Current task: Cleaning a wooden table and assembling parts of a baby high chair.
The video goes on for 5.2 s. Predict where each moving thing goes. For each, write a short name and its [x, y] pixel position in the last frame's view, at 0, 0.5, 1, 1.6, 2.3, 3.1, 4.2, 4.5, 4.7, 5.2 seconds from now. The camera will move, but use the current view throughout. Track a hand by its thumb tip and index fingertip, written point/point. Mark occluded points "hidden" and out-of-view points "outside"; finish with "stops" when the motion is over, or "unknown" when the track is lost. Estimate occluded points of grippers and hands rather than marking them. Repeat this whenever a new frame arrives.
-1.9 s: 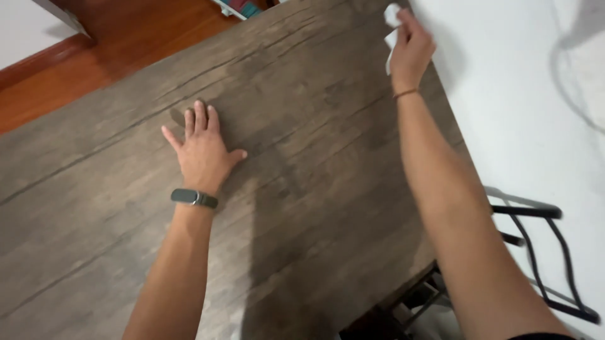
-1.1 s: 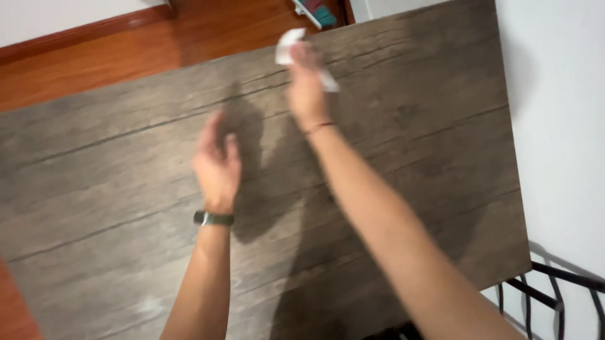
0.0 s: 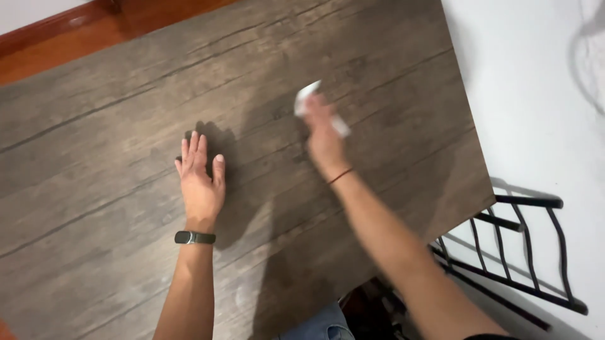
crumpled white tissue: [308, 99] [341, 139] [296, 242] [320, 237] [292, 276] outside outside [173, 311] [178, 286] [190, 223]
left hand: [219, 157]/[203, 137] [235, 186]/[222, 162] [274, 202]/[259, 180] [307, 215]/[297, 193] [285, 261]/[289, 243] outside/[118, 336] outside outside outside outside
right hand: [308, 119]/[306, 102] [355, 152]/[349, 139] [276, 256]/[262, 249] [318, 258]/[308, 242] [304, 281]/[296, 275] outside outside [170, 327]/[178, 314] outside [190, 236]/[197, 232]

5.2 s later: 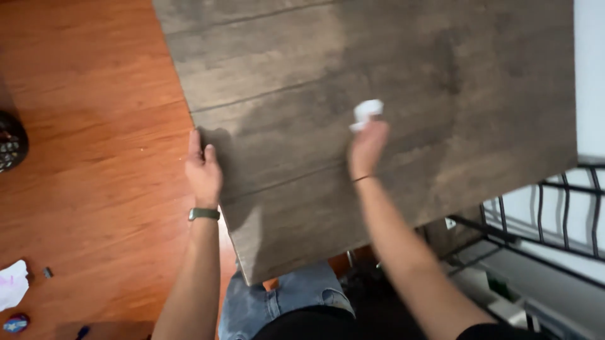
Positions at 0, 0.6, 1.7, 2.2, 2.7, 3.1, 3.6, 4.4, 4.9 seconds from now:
crumpled white tissue: [367, 113] [344, 54] [143, 191] outside outside outside outside outside outside
left hand: [209, 146]/[196, 132] [181, 94]/[180, 88] [130, 188]/[132, 180] outside outside outside outside outside outside
right hand: [366, 123]/[367, 124] [345, 68]/[349, 50] [149, 185]/[141, 175] outside outside outside outside outside outside

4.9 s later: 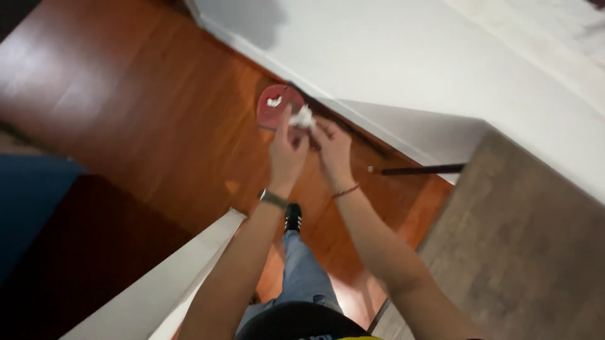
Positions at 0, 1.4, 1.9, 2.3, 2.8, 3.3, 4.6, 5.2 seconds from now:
crumpled white tissue: [302, 118] [269, 111] stops
left hand: [303, 135]/[288, 106] outside outside outside outside outside outside outside
right hand: [314, 127]/[312, 120] outside outside outside outside outside outside outside

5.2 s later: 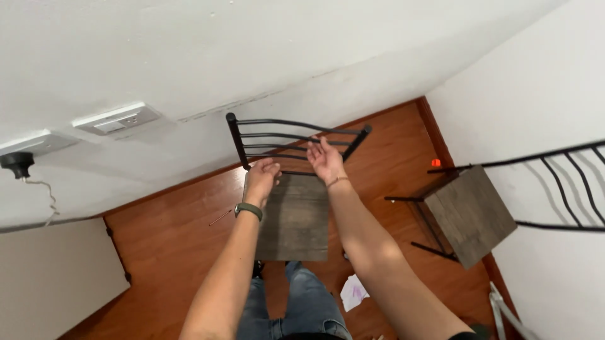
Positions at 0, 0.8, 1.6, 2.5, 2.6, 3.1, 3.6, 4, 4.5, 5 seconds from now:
black metal chair with wooden seat: [291, 196] [280, 222] outside outside outside outside outside outside outside outside
left hand: [277, 165]/[274, 160] [250, 258]/[253, 254] outside outside outside unknown
right hand: [324, 137]/[315, 137] [317, 250]/[309, 248] outside outside outside unknown

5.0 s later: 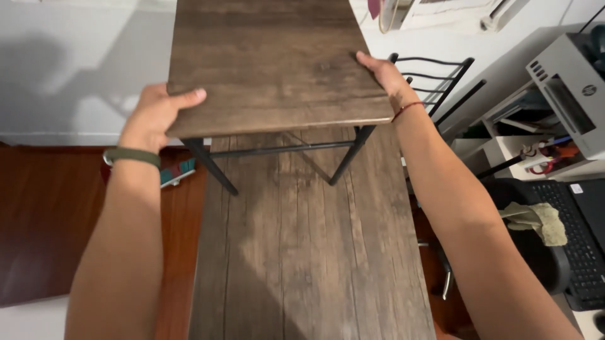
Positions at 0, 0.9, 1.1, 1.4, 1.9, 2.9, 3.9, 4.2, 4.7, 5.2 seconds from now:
left hand: [205, 93]/[198, 88] [334, 239]/[334, 206] outside/[373, 335] outside unknown
right hand: [360, 53]/[350, 63] [357, 225]/[357, 198] [365, 321]/[365, 295] outside outside unknown

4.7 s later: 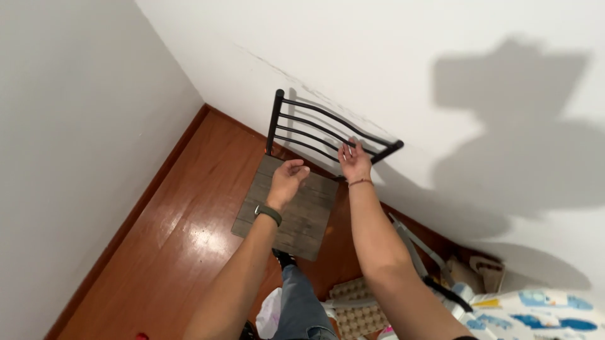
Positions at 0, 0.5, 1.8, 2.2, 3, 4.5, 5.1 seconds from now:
black metal chair with wooden seat: [302, 189] [278, 216] outside outside outside hidden hidden
left hand: [307, 168]/[303, 163] [273, 189]/[266, 177] outside outside outside unknown
right hand: [359, 142]/[352, 139] [324, 200]/[323, 198] outside unknown

